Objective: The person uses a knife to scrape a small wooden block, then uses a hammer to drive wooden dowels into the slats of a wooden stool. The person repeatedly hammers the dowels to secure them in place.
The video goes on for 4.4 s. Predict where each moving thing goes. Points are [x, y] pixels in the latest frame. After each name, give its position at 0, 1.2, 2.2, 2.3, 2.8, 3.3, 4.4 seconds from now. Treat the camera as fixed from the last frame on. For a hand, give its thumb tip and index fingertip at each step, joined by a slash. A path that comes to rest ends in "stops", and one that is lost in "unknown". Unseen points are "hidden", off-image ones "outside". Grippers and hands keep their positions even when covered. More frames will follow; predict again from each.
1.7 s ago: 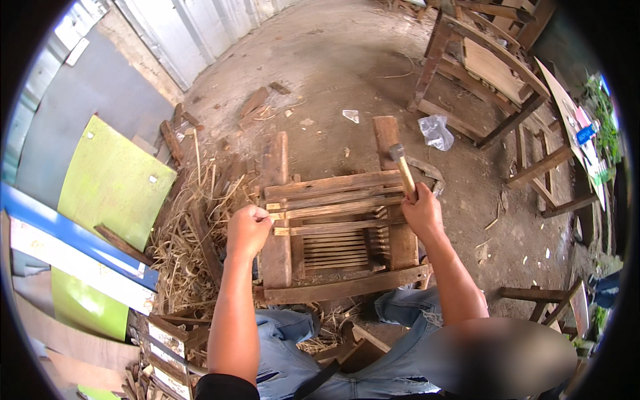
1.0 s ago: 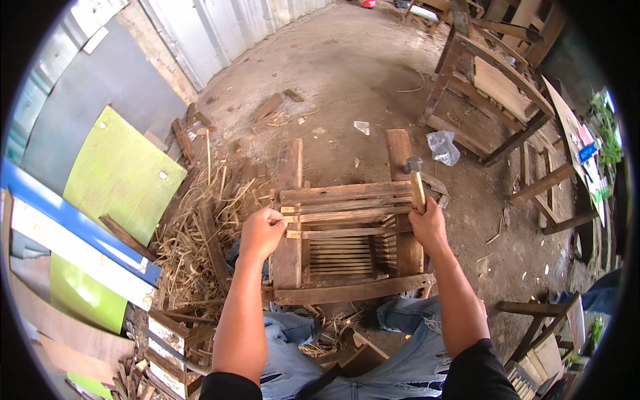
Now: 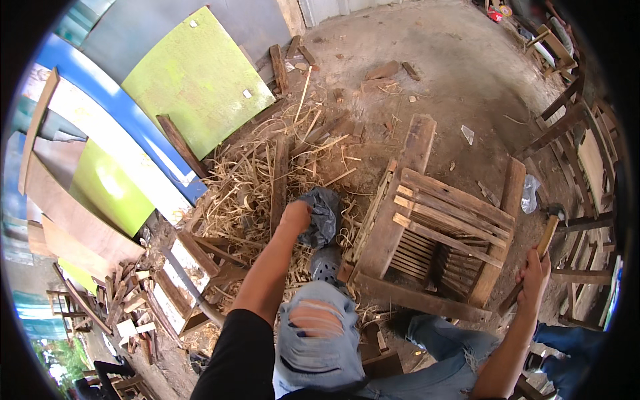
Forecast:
left hand: [305, 216]/[310, 214] [304, 223]/[307, 221] [303, 227]/[304, 224] [303, 225]/[303, 224] [302, 227]/[298, 223] [303, 217]/[296, 218] [303, 216]/[303, 214]
right hand: [532, 248]/[533, 247] [530, 248]/[532, 249] [519, 246]/[519, 247] [519, 247]/[519, 248] [526, 254]/[526, 254] [527, 259]/[527, 258] [536, 257]/[537, 256]

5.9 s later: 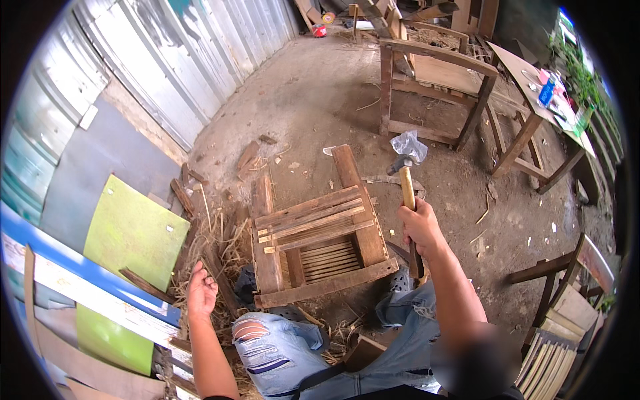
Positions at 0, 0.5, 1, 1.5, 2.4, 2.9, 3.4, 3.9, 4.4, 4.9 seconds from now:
claw hammer with wooden handle: [409, 203] [407, 201] [397, 200] [379, 200] [378, 199] [391, 190] [400, 190] [400, 189] [397, 194] [390, 209]
left hand: [201, 269]/[200, 262] [239, 225]/[237, 219] [249, 239]/[248, 240] [255, 240]/[255, 241] [253, 240]/[253, 240] [315, 221]/[312, 217] [351, 211]/[348, 208] [353, 212]/[350, 211] [357, 212]/[354, 211] [358, 211]/[356, 211]
right hand: [401, 208]/[400, 208] [397, 206]/[398, 207] [386, 205]/[389, 204] [377, 210]/[380, 206] [376, 209]/[380, 206] [385, 199]/[387, 199] [394, 198]/[394, 196] [396, 199]/[395, 197] [393, 201]/[398, 202] [397, 220]/[386, 193]

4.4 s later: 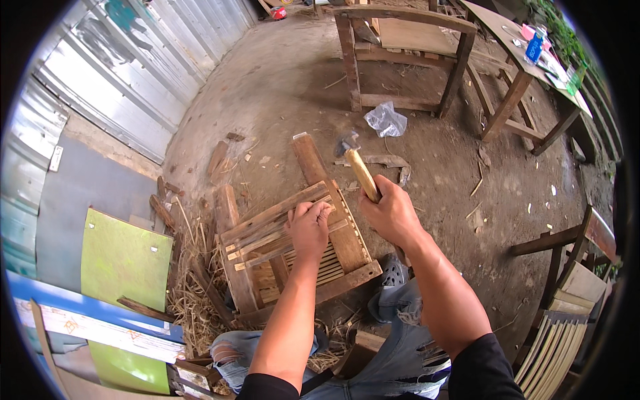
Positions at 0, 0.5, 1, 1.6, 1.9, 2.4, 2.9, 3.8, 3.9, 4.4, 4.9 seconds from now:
claw hammer with wooden handle: [369, 187] [362, 208] [363, 213] [359, 216] [361, 218] [364, 218] [359, 223] [357, 216] [356, 216] [354, 216] [381, 168]
left hand: [329, 209]/[326, 208] [331, 209]/[329, 208] [331, 209]/[327, 205] [330, 211]/[325, 209] [330, 211]/[325, 208] [320, 212]/[315, 200] [324, 213]/[316, 201] [323, 213]/[315, 203] [321, 213]/[312, 205] [318, 211]/[315, 203] [210, 229]/[213, 225]
right hand: [365, 197]/[372, 196] [373, 219]/[355, 189] [369, 227]/[356, 197] [363, 228]/[351, 200] [365, 228]/[353, 202] [370, 229]/[358, 201] [365, 232]/[352, 205] [364, 225]/[351, 201] [362, 227]/[349, 202] [365, 227]/[350, 202] [369, 172]/[373, 175]

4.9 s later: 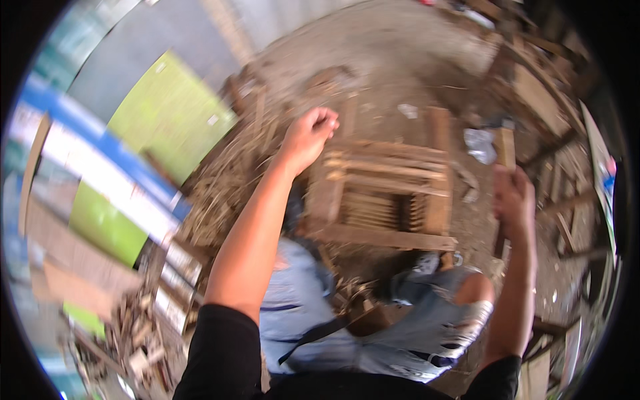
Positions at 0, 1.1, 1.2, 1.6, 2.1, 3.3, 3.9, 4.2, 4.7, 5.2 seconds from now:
claw hammer with wooden handle: [506, 172] [500, 196] [499, 189] [485, 182] [482, 176] [476, 193] [469, 180] stops
left hand: [330, 125]/[333, 123] [280, 220]/[282, 219] [281, 222]/[283, 221] [280, 224]/[284, 219] [278, 226]/[278, 225] [308, 142]/[308, 134] [326, 160]/[324, 159] stops
right hand: [499, 168]/[496, 173] [498, 173]/[493, 169] [498, 172]/[493, 169] [477, 180]/[477, 181] [476, 173]/[477, 173] [470, 184]/[469, 183] [464, 170]/[463, 173] stops

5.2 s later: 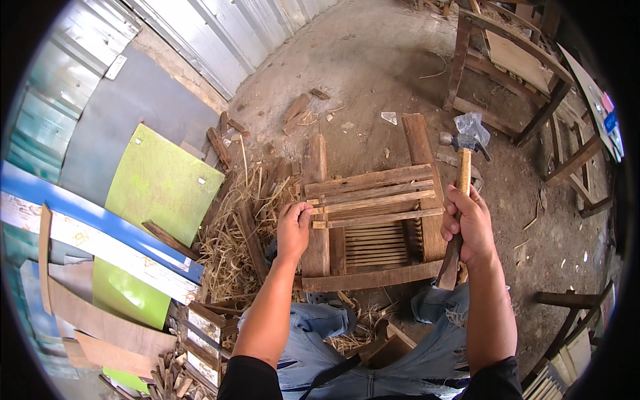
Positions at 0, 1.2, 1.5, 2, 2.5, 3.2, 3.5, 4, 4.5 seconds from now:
claw hammer with wooden handle: [462, 192] [334, 216] [335, 216] [346, 212] [339, 220] [348, 217] stops
right hand: [451, 188]/[451, 189] [345, 234]/[326, 204] [347, 236]/[328, 207] [356, 231]/[338, 201] [350, 237]/[330, 210] [354, 229]/[330, 208] stops

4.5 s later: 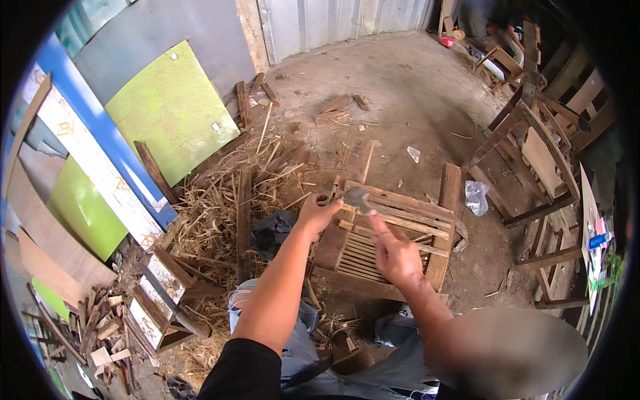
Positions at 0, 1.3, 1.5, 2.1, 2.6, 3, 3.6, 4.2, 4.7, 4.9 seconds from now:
claw hammer with wooden handle: [378, 226] [489, 230] stops
thin wooden slat: [368, 232] [427, 245] [428, 236] [421, 234] [410, 228] [415, 230] [415, 232] [415, 230] [413, 228] [410, 228]
left hand: [342, 201]/[326, 200] [372, 240]/[377, 230] [372, 234]/[375, 226] [372, 233]/[378, 227] stops
right hand: [377, 241]/[368, 213] [491, 225]/[500, 216] [492, 220]/[501, 211] [490, 223]/[502, 212] stops

